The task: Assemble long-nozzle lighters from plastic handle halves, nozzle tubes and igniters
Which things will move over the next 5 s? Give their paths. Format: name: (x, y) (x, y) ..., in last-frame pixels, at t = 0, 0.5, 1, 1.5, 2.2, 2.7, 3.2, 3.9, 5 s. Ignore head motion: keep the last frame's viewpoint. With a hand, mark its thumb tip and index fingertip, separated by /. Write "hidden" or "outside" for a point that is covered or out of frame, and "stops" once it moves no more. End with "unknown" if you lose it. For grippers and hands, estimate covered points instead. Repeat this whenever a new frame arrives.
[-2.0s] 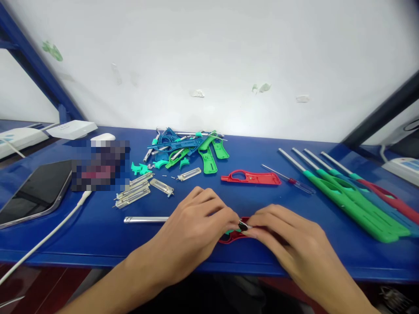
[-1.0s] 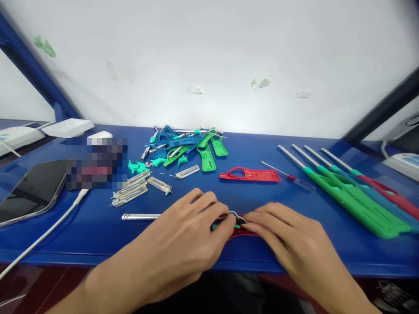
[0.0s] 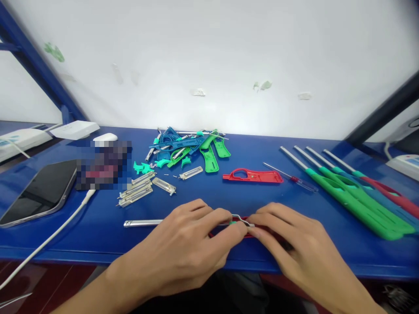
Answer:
red lighter handle half with green trigger: (246, 229) (247, 221) (244, 224) (241, 222) (242, 220) stops
metal nozzle tube with green collar: (156, 222) (173, 206) (170, 205) (154, 203) (170, 198) (180, 197) (181, 195) (176, 196) (172, 197)
left hand: (229, 237)/(243, 231) (222, 230)/(249, 228) (225, 227)/(236, 227) (213, 215)/(217, 220) (210, 208)/(221, 212) (211, 205)/(225, 206) (213, 203)/(225, 203) (214, 204)/(222, 206) (211, 206)/(226, 208)
right hand: (254, 229)/(246, 230) (252, 229)/(245, 228) (252, 228)/(243, 229) (254, 230)/(244, 227) (257, 228)/(245, 228) (258, 225)/(245, 226) (258, 226)/(246, 226) (257, 226)/(245, 225) (256, 223)/(250, 222)

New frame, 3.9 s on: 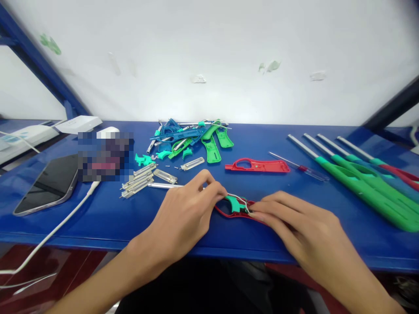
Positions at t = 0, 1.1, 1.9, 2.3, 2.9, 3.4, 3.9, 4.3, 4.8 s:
left hand: (215, 193)/(224, 196) (212, 196)/(228, 198) (219, 197)/(231, 198) (220, 195)/(232, 195) (221, 195)/(230, 197) (236, 211)/(232, 200) (236, 210)/(232, 200) (236, 211)/(240, 208) (240, 218)/(241, 208)

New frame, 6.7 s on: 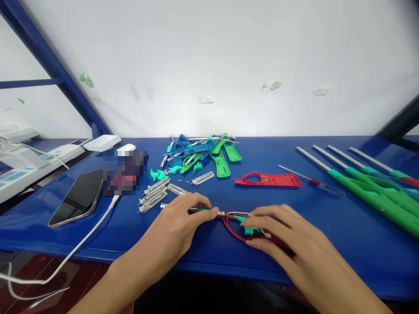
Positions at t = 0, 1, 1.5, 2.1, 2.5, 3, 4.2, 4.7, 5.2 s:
metal nozzle tube with green collar: (194, 210) (197, 210) (175, 204) (175, 206) (175, 205) (176, 206) (194, 215) stops
left hand: (197, 212)/(221, 214) (201, 220)/(223, 218) (224, 214)/(238, 210) (224, 215)/(237, 220) (224, 216)/(236, 219) (224, 217)/(237, 218) (196, 198)/(214, 196) (173, 175)/(177, 178) (184, 182)/(186, 183)
right hand: (255, 236)/(242, 226) (256, 232)/(246, 237) (254, 236)/(241, 214) (254, 235)/(257, 224) (252, 233)/(253, 220) (252, 233)/(255, 227) (253, 219)/(251, 218) (211, 179)/(208, 180) (213, 180)/(212, 180)

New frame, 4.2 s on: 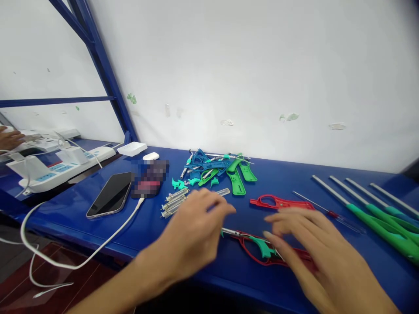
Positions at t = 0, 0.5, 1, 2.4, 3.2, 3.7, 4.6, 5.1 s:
clear plastic lighter fuel tank: (222, 193) (218, 195) (221, 196) (217, 199) (218, 198) (221, 197) (246, 207) (261, 202)
left hand: (219, 211)/(235, 212) (194, 186)/(197, 189) (202, 194)/(203, 195) (165, 194)/(172, 194) (167, 192)/(166, 200) (180, 170)/(180, 175) (217, 166)/(219, 159) (245, 183)/(241, 191)
right hand: (271, 239)/(269, 238) (227, 195)/(225, 196) (229, 196)/(228, 196) (223, 199)/(226, 202) (225, 198)/(226, 202) (223, 198)/(226, 201) (250, 212)/(238, 205) (261, 209)/(258, 199)

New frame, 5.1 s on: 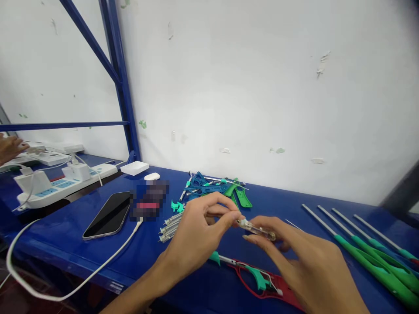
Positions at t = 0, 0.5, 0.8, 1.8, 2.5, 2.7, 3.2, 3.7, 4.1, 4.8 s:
clear plastic lighter fuel tank: (257, 229) (264, 229) (268, 231) (267, 230) (268, 228) (266, 227) (255, 230) (253, 225) (250, 223) (247, 220)
left hand: (243, 211)/(239, 217) (245, 214)/(243, 221) (242, 209)/(239, 218) (251, 211)/(239, 223) (252, 216)/(242, 231) (254, 217)/(242, 231) (252, 224)/(241, 231) (250, 220)/(243, 230) (243, 217)/(241, 227) (241, 213)/(236, 223)
right hand: (256, 236)/(253, 226) (262, 233)/(257, 224) (266, 230)/(259, 223) (263, 227)/(259, 221) (271, 225)/(263, 218) (272, 227)/(262, 217) (264, 227)/(253, 219) (260, 222)/(249, 215) (263, 221)/(247, 213) (259, 226)/(248, 216)

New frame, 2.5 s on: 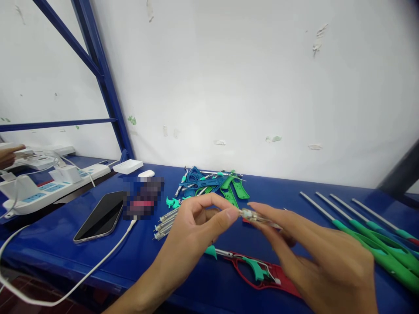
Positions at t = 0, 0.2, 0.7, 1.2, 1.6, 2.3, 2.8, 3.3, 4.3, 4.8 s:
clear plastic lighter fuel tank: (261, 220) (258, 219) (248, 222) (246, 218) (243, 215) (241, 212) (238, 224) (246, 216) (238, 218) (236, 219)
left hand: (243, 208)/(233, 225) (244, 209)/(234, 224) (243, 216)/(233, 224) (241, 212)/(235, 223) (235, 209)/(234, 220) (233, 205)/(229, 216) (242, 211)/(230, 222) (240, 208)/(228, 222) (242, 211)/(226, 226) (239, 208)/(227, 229)
right hand: (264, 216)/(255, 209) (265, 218)/(254, 209) (257, 218)/(246, 211) (254, 213)/(242, 207) (257, 212)/(240, 205) (253, 217)/(242, 207) (249, 226)/(239, 232) (252, 223)/(244, 223) (242, 226)/(234, 212) (241, 225)/(231, 213)

